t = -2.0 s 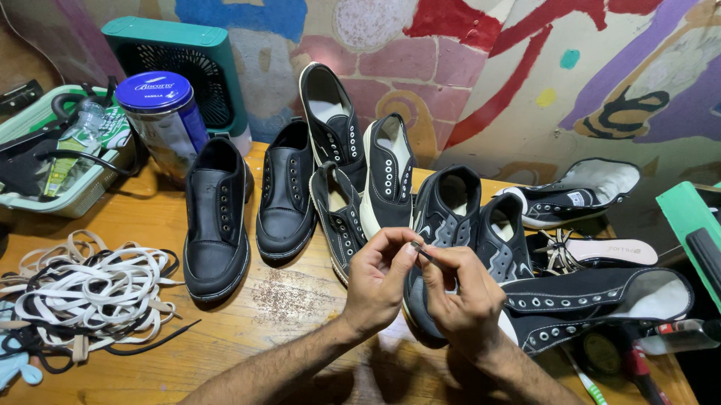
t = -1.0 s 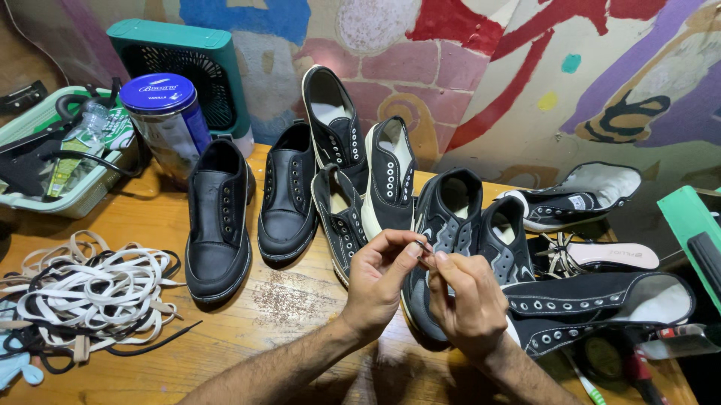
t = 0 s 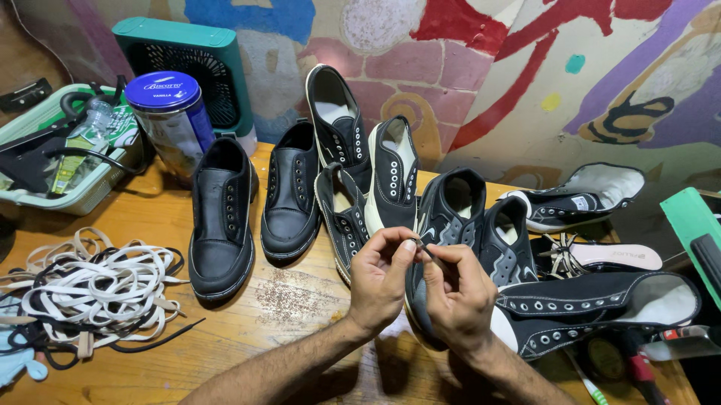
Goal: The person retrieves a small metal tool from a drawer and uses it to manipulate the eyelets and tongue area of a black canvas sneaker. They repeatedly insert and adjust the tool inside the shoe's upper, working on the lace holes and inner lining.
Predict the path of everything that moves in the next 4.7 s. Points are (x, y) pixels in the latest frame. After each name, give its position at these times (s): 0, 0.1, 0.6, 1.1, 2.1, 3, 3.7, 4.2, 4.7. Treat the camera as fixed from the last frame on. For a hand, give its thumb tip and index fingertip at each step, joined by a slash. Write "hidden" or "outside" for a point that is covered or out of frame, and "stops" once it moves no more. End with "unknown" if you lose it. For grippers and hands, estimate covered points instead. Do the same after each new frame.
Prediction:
right hand: (428, 258)/(433, 250) (426, 258)/(431, 253) (432, 260)/(442, 252) (436, 262)/(441, 255) (434, 261)/(444, 255) (435, 262)/(441, 255) (431, 261)/(437, 256) (438, 264)/(448, 257) (435, 258)/(447, 250)

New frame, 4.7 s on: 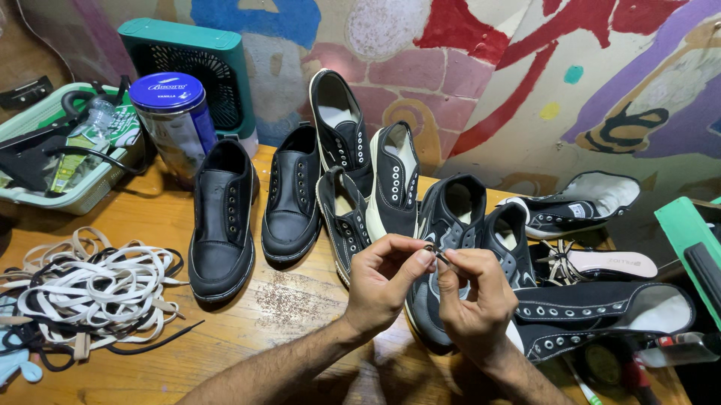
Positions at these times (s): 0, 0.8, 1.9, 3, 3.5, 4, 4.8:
black high-top canvas sneaker: (593, 316) (593, 316) (624, 336) (454, 369) (326, 333) (257, 339) (248, 349)
left hand: (424, 257)/(427, 249) (418, 251)/(425, 249) (568, 389)/(574, 380) (511, 303)/(513, 295) (325, 328)/(326, 318) (269, 310)/(276, 301) (269, 318)/(266, 285)
right hand: (439, 263)/(451, 255) (434, 268)/(440, 253) outside/(592, 396) (520, 324)/(513, 299) (348, 311)/(341, 305) (293, 315)/(284, 297) (291, 318)/(286, 305)

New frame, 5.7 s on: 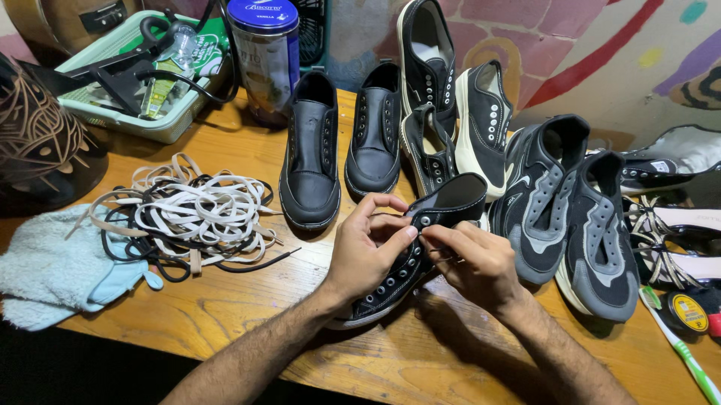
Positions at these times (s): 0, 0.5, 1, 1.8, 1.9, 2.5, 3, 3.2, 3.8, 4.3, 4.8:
black high-top canvas sneaker: (411, 256) (411, 258) (411, 257) (408, 257) (408, 259) (407, 258) (408, 263) (412, 265) (434, 278) (455, 284) (469, 280)
left hand: (412, 230)/(406, 207) (411, 229)/(398, 208) (408, 231)/(396, 209) (411, 227)/(395, 206) (410, 231)/(397, 210) (404, 221)/(399, 208) (411, 245)/(407, 214) (416, 246)/(414, 220) (433, 279)/(445, 260) (442, 293)/(466, 274) (456, 283)/(474, 269)
right hand: (425, 243)/(430, 230) (426, 242)/(426, 232) (430, 247)/(425, 231) (427, 242)/(426, 231) (431, 243)/(429, 232) (425, 244)/(424, 233) (431, 241)/(438, 209) (438, 241)/(447, 228) (463, 275)/(468, 264) (481, 292)/(481, 283) (494, 283)/(487, 272)

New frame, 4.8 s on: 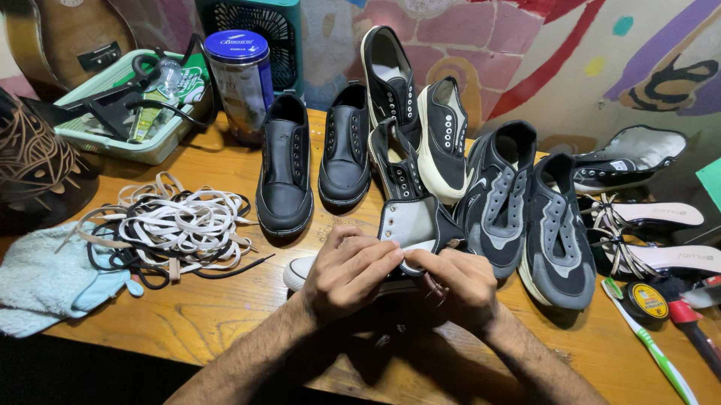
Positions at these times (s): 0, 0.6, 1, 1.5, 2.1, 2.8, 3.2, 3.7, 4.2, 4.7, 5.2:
black high-top canvas sneaker: (400, 261) (394, 264) (392, 265) (398, 265) (400, 263) (390, 245) (391, 238) (392, 240) (389, 233) stops
left hand: (388, 264)/(398, 249) (390, 273)/(399, 264) (393, 275)/(396, 264) (401, 260)/(405, 247) (405, 237)/(408, 233) (396, 205)/(390, 209) (395, 204)/(393, 208) (394, 210)/(389, 210) (391, 213)/(388, 205) (389, 210)/(382, 205) (384, 216)/(382, 205)
right hand: (428, 265)/(416, 253) (424, 278)/(419, 261) (423, 282)/(420, 263) (414, 280)/(430, 250) (422, 242)/(419, 225) (411, 211)/(410, 198) (410, 208)/(401, 199) (408, 212)/(401, 204) (406, 209)/(410, 203) (404, 209)/(402, 203) (411, 219)/(405, 202)

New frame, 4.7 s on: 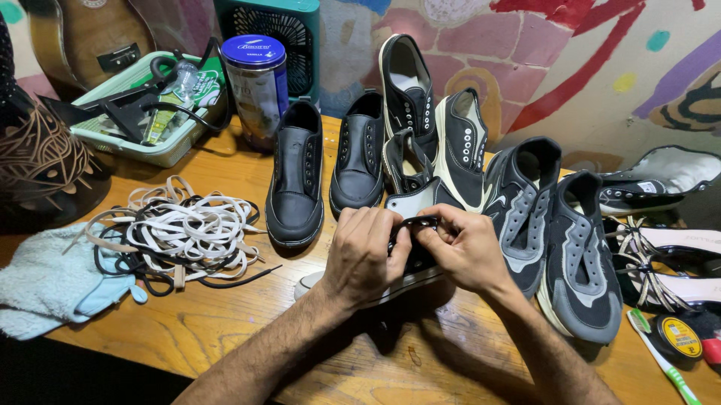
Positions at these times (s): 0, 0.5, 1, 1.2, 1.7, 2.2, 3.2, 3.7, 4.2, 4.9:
black high-top canvas sneaker: (403, 253) (404, 254) (406, 256) (407, 256) (404, 264) (398, 281) (394, 279) (393, 275) (390, 270) (384, 269)
left hand: (404, 231)/(397, 225) (399, 238)/(398, 227) (390, 266)/(395, 254) (389, 265)/(392, 252) (388, 255)/(398, 249) (401, 271)/(402, 257) (400, 254)/(403, 253) (402, 249)/(407, 251) (398, 240)/(402, 247) (396, 233)/(401, 239)
right hand: (420, 230)/(418, 223) (427, 241)/(422, 223) (425, 274)/(423, 254) (418, 270)/(423, 254) (420, 263)/(418, 239) (423, 268)/(415, 252) (414, 257)/(411, 241) (421, 245)/(414, 239) (418, 244)/(416, 237) (421, 246)/(404, 233)

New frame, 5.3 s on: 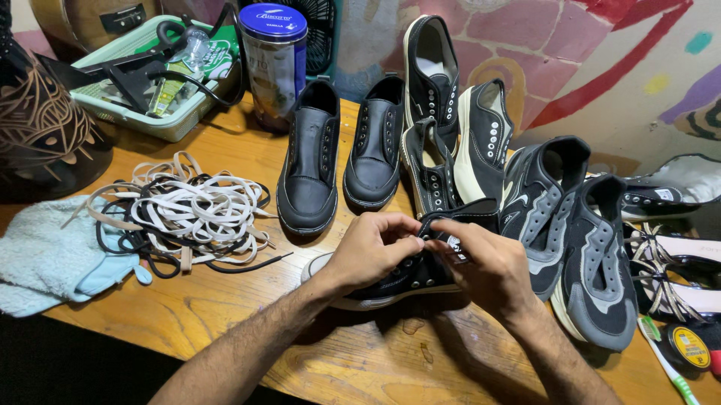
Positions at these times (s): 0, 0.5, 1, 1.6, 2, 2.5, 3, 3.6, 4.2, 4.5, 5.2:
black high-top canvas sneaker: (408, 270) (410, 270) (415, 268) (427, 258) (428, 257) (420, 256) (424, 256) (421, 258) stops
small metal tool: hidden hidden hidden hidden hidden hidden (457, 305) (477, 260) (457, 263) (454, 275) (448, 274)
left hand: (420, 242)/(425, 235) (423, 243)/(427, 239) (422, 248)/(424, 239) (428, 245)/(416, 256) (433, 250)/(431, 257) (432, 252)/(429, 253) (435, 258)/(431, 258) (438, 277)/(438, 274) stops
right hand: (431, 246)/(437, 224) (442, 248)/(442, 228) (442, 253)/(444, 235) (462, 255)/(458, 239) (457, 258)/(453, 239) (457, 267)/(449, 251) (453, 288)/(451, 261) (488, 278)/(480, 244) (466, 282)/(467, 252) (467, 286)/(460, 268) (468, 287)/(463, 267)

